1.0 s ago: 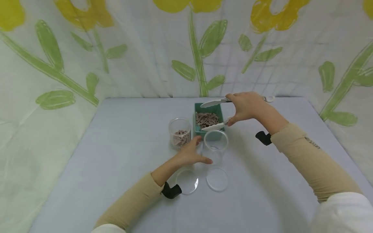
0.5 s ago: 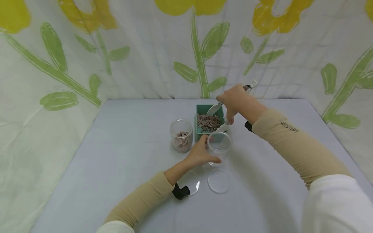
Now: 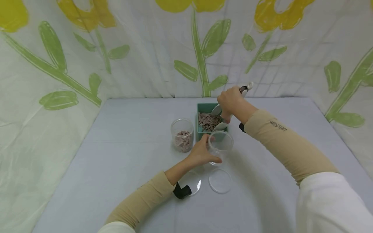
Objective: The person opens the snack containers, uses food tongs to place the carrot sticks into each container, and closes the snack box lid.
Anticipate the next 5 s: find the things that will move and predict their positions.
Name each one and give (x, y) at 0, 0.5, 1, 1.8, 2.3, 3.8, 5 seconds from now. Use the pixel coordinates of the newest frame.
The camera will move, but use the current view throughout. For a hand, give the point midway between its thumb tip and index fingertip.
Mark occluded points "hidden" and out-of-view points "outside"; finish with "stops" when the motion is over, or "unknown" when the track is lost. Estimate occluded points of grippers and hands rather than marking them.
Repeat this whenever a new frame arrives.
white-tipped metal tongs: (231, 106) (232, 110) (234, 115) (238, 112) (241, 109) (250, 128) (230, 113)
clear plastic jar: (219, 148) (220, 147) (220, 147) (215, 145) (212, 146) (213, 148) (210, 144)
bunch of brownish snack sticks: hidden hidden (212, 121) (210, 116) (210, 111) (212, 131) (209, 145)
left hand: (215, 150) (215, 150) (215, 149) (212, 144) (210, 142) (211, 144) (207, 145)
right hand: (225, 114) (227, 115) (226, 121) (232, 117) (237, 113) (250, 134) (222, 116)

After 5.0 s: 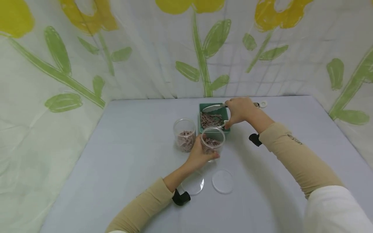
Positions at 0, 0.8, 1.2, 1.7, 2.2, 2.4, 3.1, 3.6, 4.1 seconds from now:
white-tipped metal tongs: (232, 112) (231, 114) (232, 115) (238, 114) (248, 113) (251, 117) (255, 126) (254, 107) (236, 98)
bunch of brownish snack sticks: hidden hidden (207, 118) (206, 116) (212, 109) (210, 114) (215, 136) hidden hidden
right hand: (224, 115) (224, 120) (225, 120) (234, 120) (247, 119) (247, 123) (253, 133) (247, 107) (230, 103)

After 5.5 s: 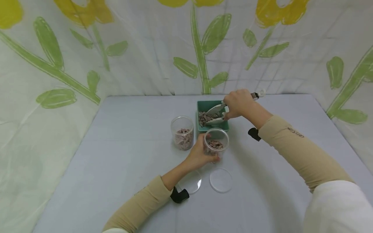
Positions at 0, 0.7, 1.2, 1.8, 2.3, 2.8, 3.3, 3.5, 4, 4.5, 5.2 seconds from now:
white-tipped metal tongs: (232, 109) (232, 111) (230, 112) (233, 114) (246, 111) (258, 127) (261, 122) (258, 111) (238, 103) (231, 105) (234, 111)
bunch of brownish snack sticks: hidden hidden (204, 117) (204, 115) (210, 106) (214, 124) hidden hidden hidden hidden hidden
right hand: (225, 113) (222, 113) (220, 115) (225, 119) (244, 116) (255, 132) (259, 127) (254, 111) (229, 107) (223, 110) (224, 114)

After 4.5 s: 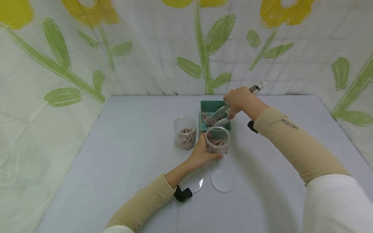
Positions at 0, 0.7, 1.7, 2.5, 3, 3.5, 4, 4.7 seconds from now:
white-tipped metal tongs: (234, 106) (236, 112) (257, 117) (256, 129) (260, 116) (260, 125) (249, 140) (249, 142)
bunch of brownish snack sticks: hidden (210, 121) (218, 116) (214, 133) hidden hidden hidden hidden
right hand: (226, 110) (227, 114) (258, 118) (258, 133) (262, 118) (261, 116) (242, 134) (240, 137)

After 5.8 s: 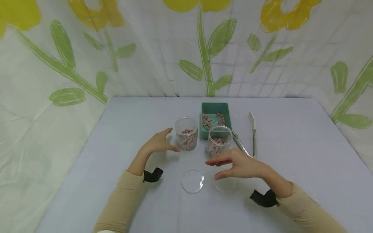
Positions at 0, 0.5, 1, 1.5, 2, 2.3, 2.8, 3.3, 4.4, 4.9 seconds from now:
clear plastic jar: (186, 133) (187, 134) (183, 142) (190, 166) (191, 168) (192, 161) (193, 145) (195, 143) (191, 139) (189, 140)
clear round lid: (192, 181) (193, 181) (213, 157) (207, 151) (207, 150) (206, 144) (203, 138) (204, 137) (191, 131) (189, 132)
left hand: (174, 139) (184, 133) (181, 140) (196, 163) (196, 165) (198, 156) (193, 146) (194, 142) (190, 139) (186, 139)
right hand: (209, 168) (187, 182) (205, 158) (204, 150) (202, 152) (202, 146) (200, 138) (199, 135) (217, 182) (220, 182)

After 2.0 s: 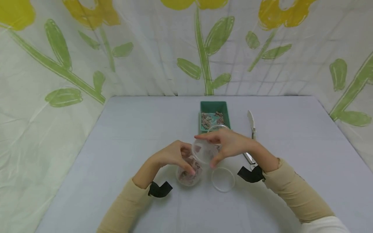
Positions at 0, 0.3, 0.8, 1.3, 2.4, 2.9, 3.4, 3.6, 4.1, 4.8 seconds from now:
clear plastic jar: (189, 168) (190, 160) (191, 144) (194, 143) (189, 138) stops
clear plastic jar: (218, 141) (218, 141) (218, 141) (218, 141) (218, 141) (218, 141) (218, 141) (218, 141) (218, 143) (221, 151)
clear round lid: (205, 150) (204, 144) (202, 138) (202, 136) (189, 130) stops
clear round lid: (223, 179) (223, 179) (223, 179) (223, 179) (222, 179) (223, 180) (252, 153) (250, 140) (233, 130) (233, 133)
left hand: (195, 164) (197, 155) (192, 145) (193, 142) (188, 138) (185, 139) (180, 141) (200, 161) (210, 147) (219, 150)
right hand: (200, 152) (200, 145) (198, 137) (198, 134) (216, 181) (219, 182) (247, 153) (247, 140) (228, 129) (229, 132)

